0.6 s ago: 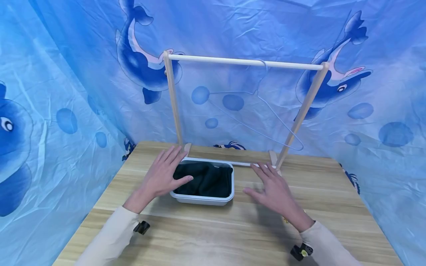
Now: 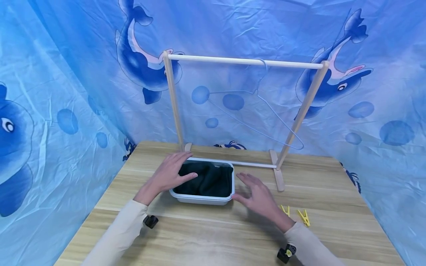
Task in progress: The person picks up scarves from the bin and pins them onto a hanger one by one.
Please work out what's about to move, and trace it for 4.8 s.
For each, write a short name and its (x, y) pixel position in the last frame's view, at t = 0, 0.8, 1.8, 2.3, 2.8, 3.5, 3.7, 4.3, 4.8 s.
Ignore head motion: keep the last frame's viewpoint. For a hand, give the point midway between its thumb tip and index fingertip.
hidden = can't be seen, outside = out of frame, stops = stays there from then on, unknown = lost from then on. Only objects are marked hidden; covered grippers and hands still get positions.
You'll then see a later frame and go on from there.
dark green scarf: (205, 180) (205, 180) (206, 180) (205, 179) (205, 178) (205, 176) (204, 174) (203, 170) (204, 168)
left hand: (190, 165) (199, 166) (198, 168) (197, 167) (197, 166) (193, 159) (192, 156) (189, 148) (185, 143)

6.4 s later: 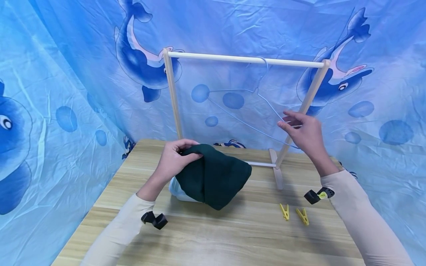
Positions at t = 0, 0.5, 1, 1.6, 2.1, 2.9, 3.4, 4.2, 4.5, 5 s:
dark green scarf: (213, 175) (214, 176) (215, 178) (217, 179) (217, 173) (215, 169) (214, 161) (213, 153) (212, 155) (211, 157)
light blue wire hanger: (256, 109) (257, 109) (259, 104) (261, 99) (254, 113) (242, 127) (235, 135) (225, 145) (221, 147) (215, 149)
left hand: (197, 150) (198, 151) (200, 150) (201, 150) (197, 144) (191, 135) (189, 126) (190, 115) (195, 119) (197, 119)
right hand: (278, 117) (282, 116) (288, 108) (295, 103) (287, 116) (277, 128) (267, 136) (257, 144) (253, 145) (246, 149)

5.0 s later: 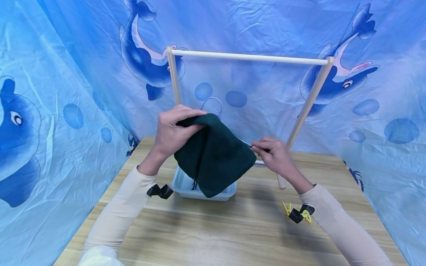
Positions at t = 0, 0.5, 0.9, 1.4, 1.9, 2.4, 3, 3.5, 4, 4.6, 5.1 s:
dark green scarf: (213, 154) (211, 156) (215, 159) (216, 161) (220, 163) (221, 162) (221, 164) (223, 158) (222, 157) (220, 161) (221, 164)
light blue wire hanger: (218, 146) (217, 148) (218, 146) (216, 145) (214, 145) (210, 144) (210, 142) (215, 138) (214, 139) (212, 144) (212, 142)
left hand: (199, 117) (198, 120) (202, 126) (205, 130) (210, 135) (211, 136) (212, 139) (204, 143) (205, 139) (203, 134) (203, 143)

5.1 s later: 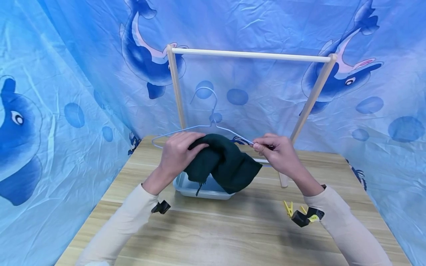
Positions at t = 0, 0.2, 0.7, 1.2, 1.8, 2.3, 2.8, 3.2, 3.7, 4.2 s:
left hand: (203, 140) (202, 142) (196, 144) (186, 142) (185, 141) (182, 140) (185, 142) (189, 146) stops

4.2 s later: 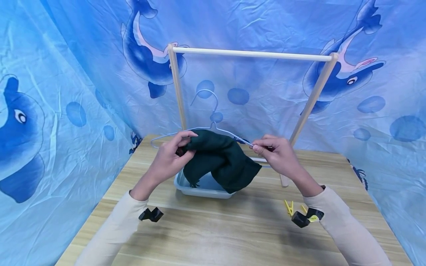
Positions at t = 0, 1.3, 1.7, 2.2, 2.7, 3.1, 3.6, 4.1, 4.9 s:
dark green scarf: (218, 159) (208, 168) (207, 171) (212, 171) (214, 171) (214, 170) (212, 171) stops
light blue wire hanger: (212, 142) (218, 136) (216, 136) (215, 135) (214, 134) (215, 132) (211, 133) (208, 133) (207, 136)
left hand: (190, 143) (173, 137) (168, 140) (168, 143) (169, 146) (174, 146) (230, 161) (236, 162) (237, 163)
right hand: (249, 148) (252, 143) (251, 142) (254, 140) (254, 139) (255, 137) (251, 137) (250, 136) (248, 140)

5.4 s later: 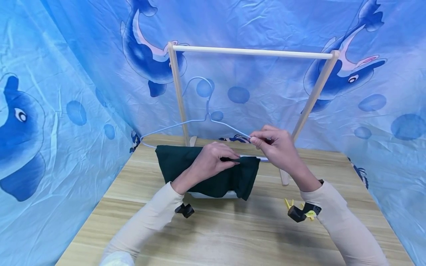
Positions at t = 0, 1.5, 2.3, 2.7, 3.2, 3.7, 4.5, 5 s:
dark green scarf: (208, 171) (218, 171) (224, 171) (226, 172) (226, 172) (220, 169) stops
light blue wire hanger: (206, 135) (204, 131) (212, 130) (214, 131) (215, 131) (216, 133) (219, 134) (222, 133)
left hand: (236, 162) (219, 153) (182, 154) (177, 154) (175, 148) (170, 140) (170, 144) (183, 153)
right hand: (247, 140) (244, 135) (251, 136) (253, 136) (254, 138) (256, 141) (261, 139) (264, 137)

